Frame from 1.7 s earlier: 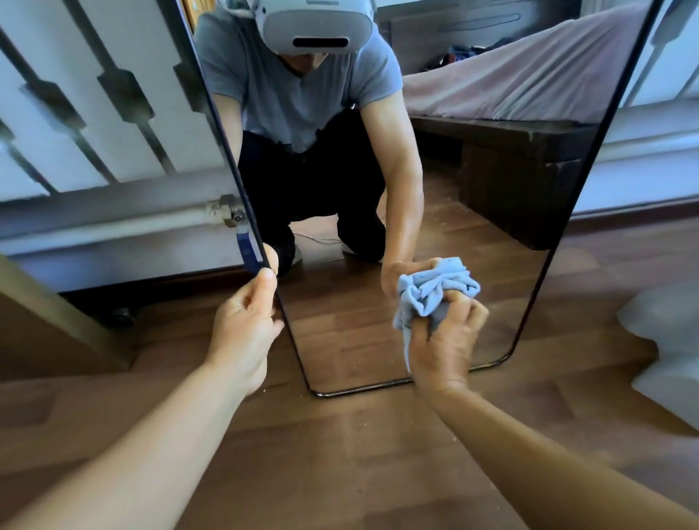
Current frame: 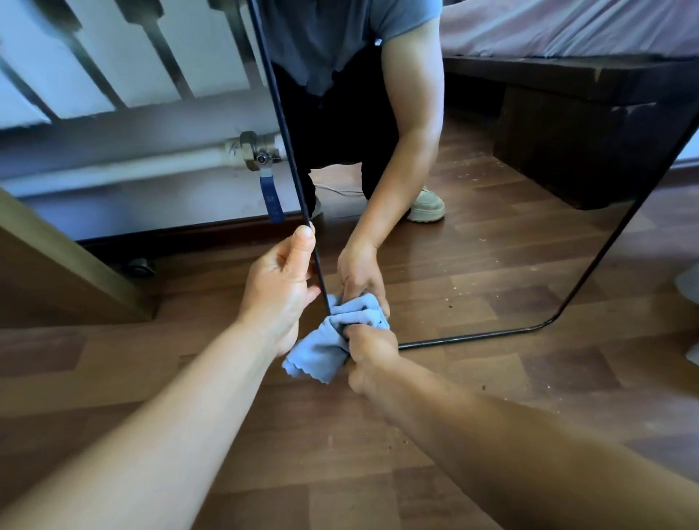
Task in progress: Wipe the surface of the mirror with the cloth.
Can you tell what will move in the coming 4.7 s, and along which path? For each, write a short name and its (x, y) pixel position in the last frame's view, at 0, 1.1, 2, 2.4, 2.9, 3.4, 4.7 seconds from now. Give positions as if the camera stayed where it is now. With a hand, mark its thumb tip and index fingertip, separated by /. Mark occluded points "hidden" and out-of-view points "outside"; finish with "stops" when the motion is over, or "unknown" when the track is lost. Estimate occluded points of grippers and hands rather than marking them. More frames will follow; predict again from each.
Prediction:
light blue cloth: (333, 342) (328, 125) (457, 319) (549, 313) (594, 315) (570, 267) (532, 323)
black-framed full-length mirror: (470, 142) (463, 95) (470, 116) (486, 114) (477, 83) (453, 94) (500, 69)
left hand: (306, 225)/(313, 221) (271, 199)/(317, 208) (278, 206)/(315, 208) (282, 208)/(310, 214) (295, 204)/(305, 214) (291, 212)/(300, 217) (409, 206)/(423, 230)
right hand: (338, 332)/(344, 327) (324, 169)/(289, 114) (447, 376)/(415, 355) (498, 339)/(479, 333) (546, 338)/(532, 310) (551, 299)/(591, 247) (503, 283)/(490, 287)

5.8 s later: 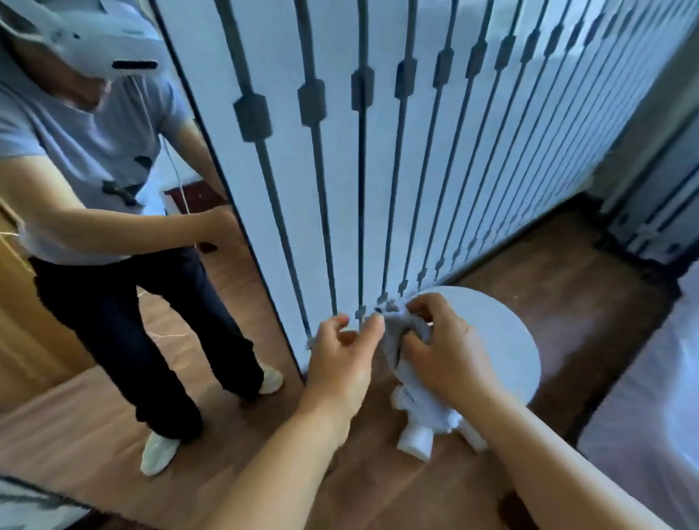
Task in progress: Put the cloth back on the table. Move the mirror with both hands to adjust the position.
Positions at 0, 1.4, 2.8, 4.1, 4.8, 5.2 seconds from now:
light blue cloth: (413, 366) (488, 262) hidden hidden hidden hidden
black-framed full-length mirror: (115, 262) (115, 262) (115, 262) outside outside outside
left hand: (375, 311)/(361, 313) (470, 163)/(481, 170) unknown
right hand: (405, 329)/(403, 310) (495, 175)/(490, 194) outside outside/(213, 33) outside/(200, 66) outside/(165, 38)

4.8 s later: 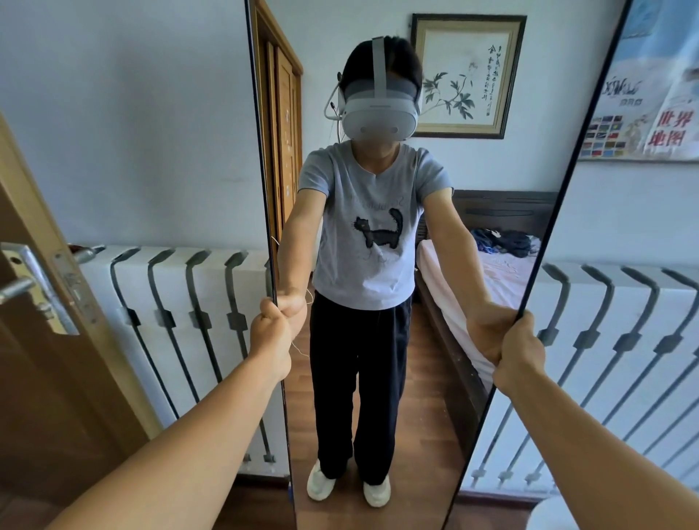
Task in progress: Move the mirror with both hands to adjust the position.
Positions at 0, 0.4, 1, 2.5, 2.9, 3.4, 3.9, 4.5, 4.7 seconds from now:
black-framed full-length mirror: (404, 268) (391, 262) (194, 276) hidden hidden hidden hidden hidden hidden
left hand: (262, 305)/(279, 323) (240, 295)/(256, 303) outside unknown
right hand: (524, 311)/(499, 329) (518, 286)/(489, 313) (349, 268)/(334, 293) unknown

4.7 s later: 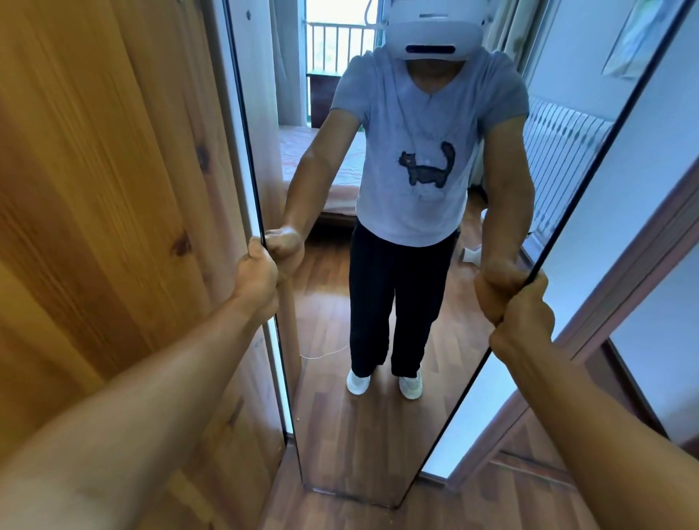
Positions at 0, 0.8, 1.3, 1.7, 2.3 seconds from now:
black-framed full-length mirror: (410, 235) (418, 182) (414, 183) (415, 184) (403, 201)
left hand: (252, 241)/(264, 251) (274, 179)/(277, 178) (291, 163)/(297, 164) (302, 159)/(283, 164) (292, 161)/(268, 166)
right hand: (539, 271)/(508, 289) (532, 229)/(521, 228) (512, 207)/(521, 208) (508, 208)/(528, 215) (526, 213)/(536, 226)

